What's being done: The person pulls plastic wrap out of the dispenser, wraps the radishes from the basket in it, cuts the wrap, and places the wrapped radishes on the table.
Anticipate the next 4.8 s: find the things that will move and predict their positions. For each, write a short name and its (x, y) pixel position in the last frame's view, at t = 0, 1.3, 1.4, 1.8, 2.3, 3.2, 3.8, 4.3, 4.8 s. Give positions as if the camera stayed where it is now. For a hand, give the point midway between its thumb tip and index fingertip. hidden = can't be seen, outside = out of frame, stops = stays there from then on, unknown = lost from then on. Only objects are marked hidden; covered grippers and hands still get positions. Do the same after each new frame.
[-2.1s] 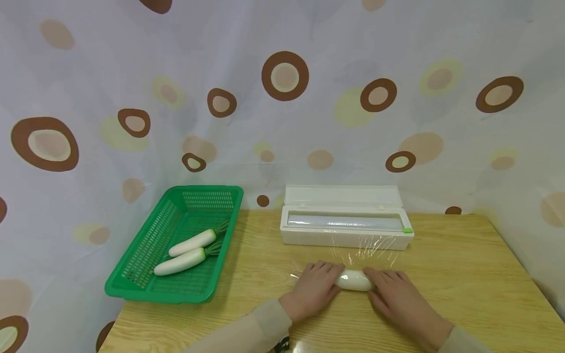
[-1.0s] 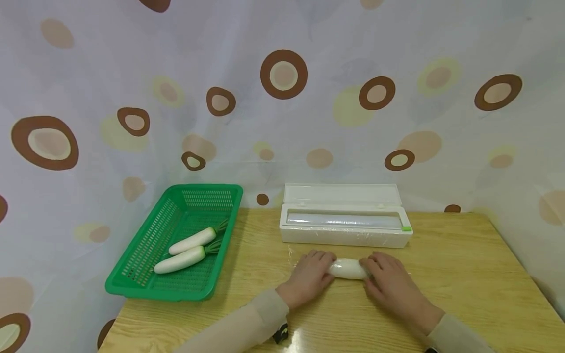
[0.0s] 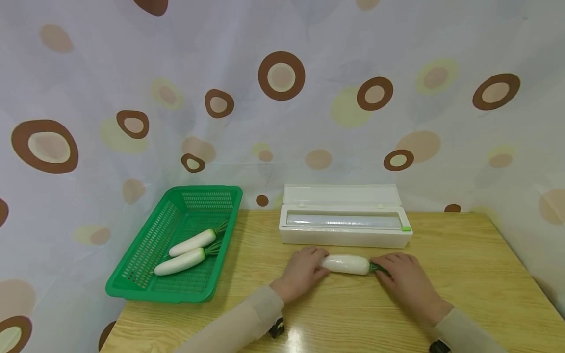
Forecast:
white radish with green stalks: (348, 264) (354, 262) (337, 256) stops
clear plastic wrap sheet: (348, 255) (358, 251) (337, 243) stops
green sliding cutter: (406, 228) (406, 228) (406, 228) (406, 228) (396, 228) (379, 228) hidden hidden hidden
left hand: (334, 259) (353, 252) (360, 250) (395, 235) (413, 227) (387, 227) (303, 225) (292, 225) (307, 222)
right hand: (376, 263) (402, 227) (401, 227) (402, 227) (404, 231) (402, 228) (400, 228) (401, 228) (406, 226)

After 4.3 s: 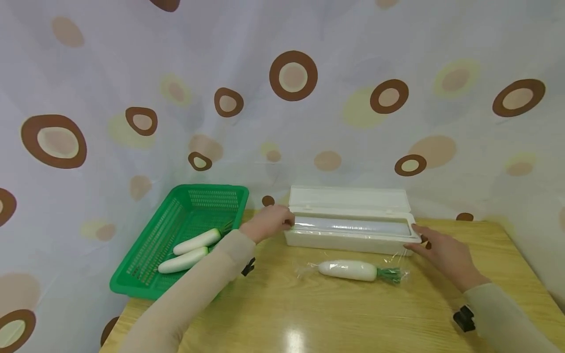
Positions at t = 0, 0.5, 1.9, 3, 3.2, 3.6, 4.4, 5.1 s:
white radish with green stalks: (352, 270) (352, 270) (354, 277) (351, 313) (350, 314) (346, 312) (347, 299) (345, 290)
clear plastic wrap sheet: (354, 260) (354, 260) (354, 270) (346, 299) (346, 300) (343, 299) (345, 292) (344, 288)
left hand: (298, 227) (313, 225) (345, 262) (340, 297) (340, 300) (340, 300) (339, 287) (337, 281)
right hand: (410, 235) (415, 234) (385, 277) (383, 306) (383, 311) (360, 308) (364, 294) (365, 285)

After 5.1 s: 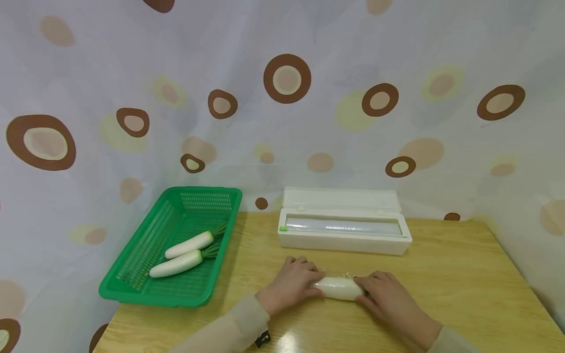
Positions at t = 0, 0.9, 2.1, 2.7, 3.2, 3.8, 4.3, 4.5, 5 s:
left hand: (331, 281) (327, 270) (323, 289) (321, 285) (317, 284) (309, 288) (317, 284) (324, 280) (326, 284)

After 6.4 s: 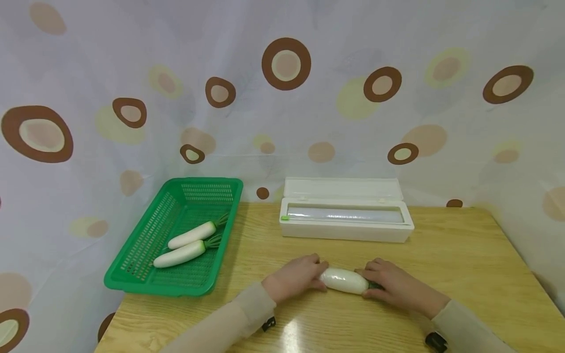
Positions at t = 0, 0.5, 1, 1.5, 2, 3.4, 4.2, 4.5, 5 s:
right hand: (361, 280) (383, 279) (394, 280) (392, 275) (393, 279) (389, 266) (377, 270) stops

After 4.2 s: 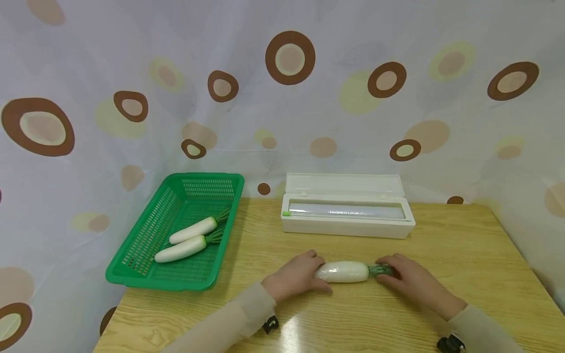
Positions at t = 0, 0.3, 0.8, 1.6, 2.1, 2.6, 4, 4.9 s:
white radish with green stalks: (348, 272) (349, 275) (351, 278) (355, 293) (351, 293) (371, 300) (485, 248) (491, 244)
clear plastic wrap sheet: (348, 272) (349, 275) (351, 278) (355, 293) (351, 293) (371, 300) (485, 248) (491, 244)
left hand: (333, 275) (331, 275) (334, 280) (339, 287) (329, 277) (326, 270) (318, 268) (316, 269)
right hand: (378, 267) (379, 267) (380, 267) (388, 263) (358, 281) (362, 288) (482, 237) (489, 234)

